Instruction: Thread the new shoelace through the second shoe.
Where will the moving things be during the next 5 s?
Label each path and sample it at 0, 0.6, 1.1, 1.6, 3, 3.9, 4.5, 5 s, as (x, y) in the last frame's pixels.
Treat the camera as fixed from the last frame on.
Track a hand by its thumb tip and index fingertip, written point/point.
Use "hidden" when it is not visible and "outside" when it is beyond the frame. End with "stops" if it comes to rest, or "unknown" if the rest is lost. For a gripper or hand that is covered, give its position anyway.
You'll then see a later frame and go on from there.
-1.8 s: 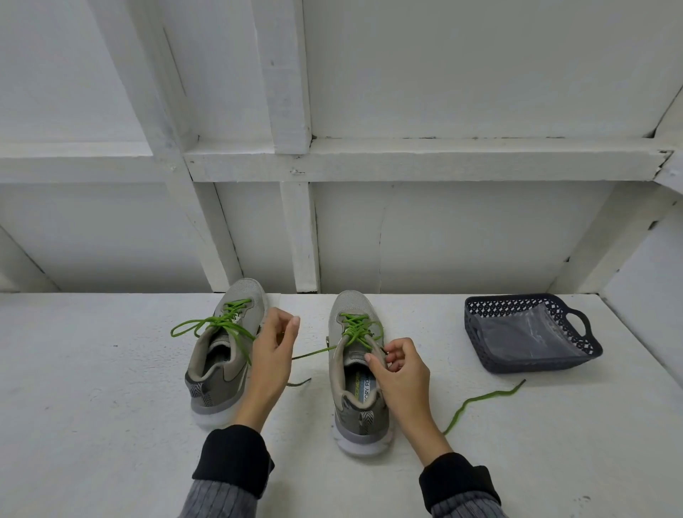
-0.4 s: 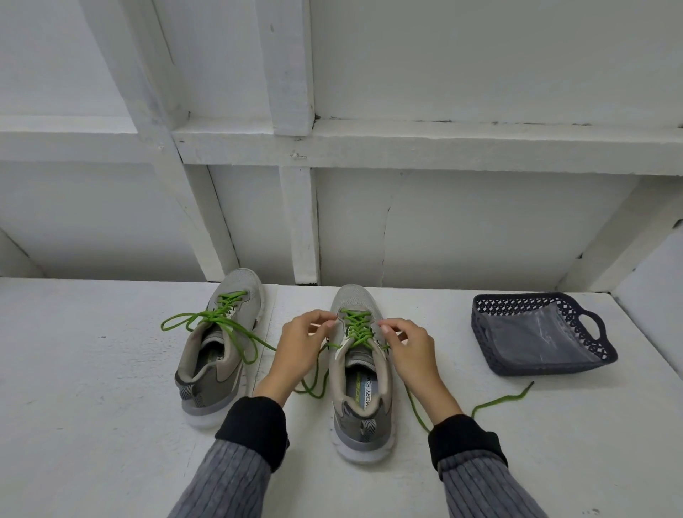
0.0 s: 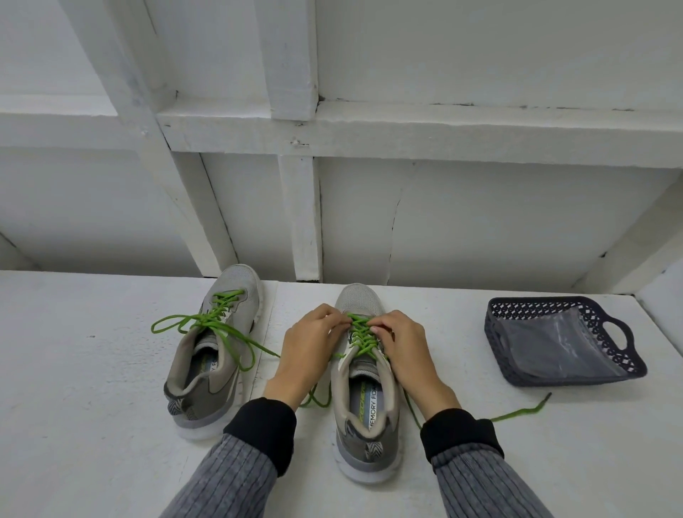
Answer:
left hand: (348, 323)/(350, 320) (349, 319)/(347, 321) (353, 335)/(358, 330) (349, 332)/(345, 330) (356, 337)/(357, 337) (361, 344)/(362, 345) (357, 342)/(364, 342) (356, 342)/(357, 343)
right hand: (376, 326)/(365, 323) (387, 326)/(380, 329) (381, 338)/(370, 336) (388, 332)/(387, 337) (379, 342)/(374, 339) (378, 343)/(370, 341) (378, 347)/(376, 344) (380, 346)/(376, 345)

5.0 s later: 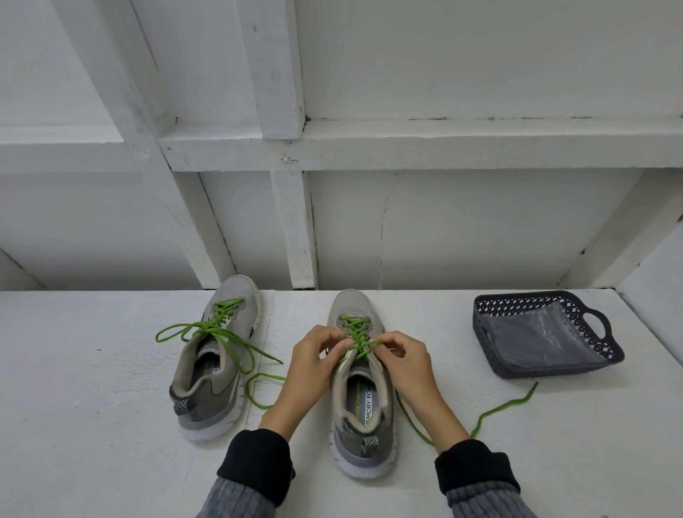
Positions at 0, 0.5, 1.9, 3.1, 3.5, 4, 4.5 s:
grey sneaker with green lace: (361, 383) (361, 383) (361, 383) (361, 383) (352, 370) stops
green shoelace: (359, 337) (359, 333) (356, 338) (357, 339) (355, 328) (350, 324) (350, 324)
left hand: (350, 341)/(350, 342) (342, 329)/(340, 340) (332, 341)/(336, 345) (351, 348)/(338, 339) (347, 346)/(352, 347) (354, 355)/(349, 351) (341, 341)/(341, 342)
right hand: (372, 344)/(368, 343) (377, 335)/(378, 337) (391, 342)/(384, 342) (380, 350)/(387, 349) (376, 349)/(376, 357) (365, 351)/(370, 349) (356, 355)/(354, 338)

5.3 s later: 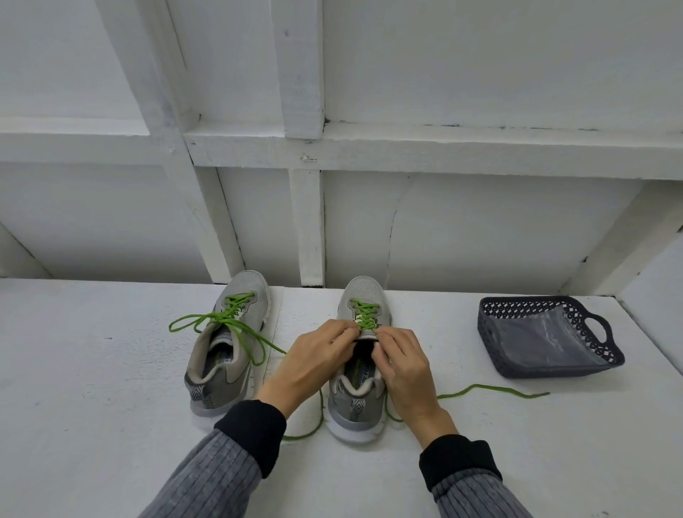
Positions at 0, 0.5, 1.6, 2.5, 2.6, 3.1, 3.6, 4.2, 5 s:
green shoelace: (365, 316) (365, 316) (362, 316) (365, 319) (365, 318) (370, 310) (371, 311) (360, 331) (359, 331)
left hand: (352, 340)/(355, 330) (352, 340)/(353, 331) (318, 230)/(345, 235) (339, 287)/(342, 287) (356, 284)/(360, 285) (347, 299)/(358, 287) (364, 303)/(373, 310) (258, 295)/(260, 292) (335, 342)/(336, 344)
right hand: (378, 340)/(377, 332) (375, 344)/(377, 332) (437, 234)/(411, 230) (389, 303)/(378, 313) (385, 291)/(367, 315) (395, 288)/(389, 281) (379, 308)/(379, 306) (448, 317)/(437, 320) (395, 341)/(384, 336)

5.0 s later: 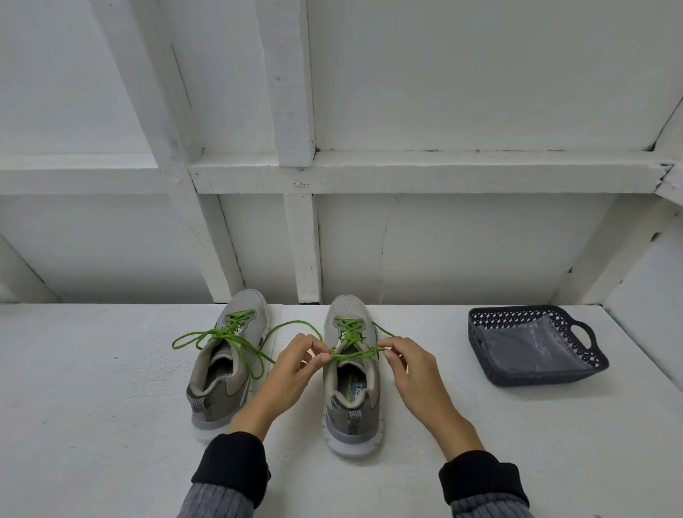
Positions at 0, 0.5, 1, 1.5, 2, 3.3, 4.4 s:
green shoelace: (352, 343) (351, 341) (351, 338) (350, 329) (350, 335) (347, 332) (350, 328)
left hand: (329, 354)/(330, 355) (326, 352)/(326, 356) (303, 332)/(310, 343) (316, 288)/(332, 291) (335, 300)/(343, 303) (334, 315)/(336, 315) (300, 310)/(310, 318)
right hand: (386, 351)/(375, 347) (377, 347)/(369, 348) (394, 347)/(388, 352) (382, 292)/(368, 295) (380, 301)/(367, 290) (360, 331)/(351, 329) (395, 326)/(391, 324)

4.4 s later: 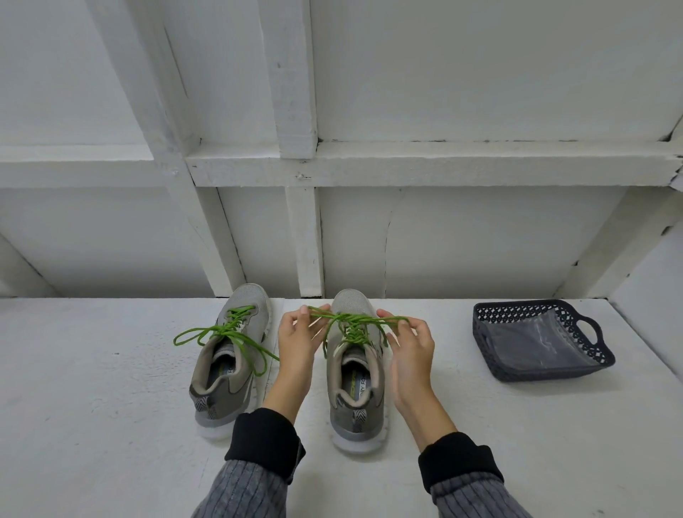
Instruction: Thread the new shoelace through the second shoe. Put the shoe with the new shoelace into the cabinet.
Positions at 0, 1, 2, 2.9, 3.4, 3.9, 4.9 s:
grey sneaker with green lace: (355, 372) (355, 372) (348, 380) (349, 449) outside hidden outside
grey sneaker with green lace: (228, 361) (228, 361) (275, 392) (255, 489) outside hidden outside
green shoelace: (354, 325) (351, 339) (344, 353) (344, 427) outside hidden hidden
left hand: (303, 306)/(314, 315) (309, 332)/(311, 330) (304, 435)/(292, 422) outside/(261, 486) outside unknown
right hand: (400, 323)/(396, 321) (385, 348)/(370, 337) (334, 420)/(341, 404) (322, 508)/(358, 483) outside unknown

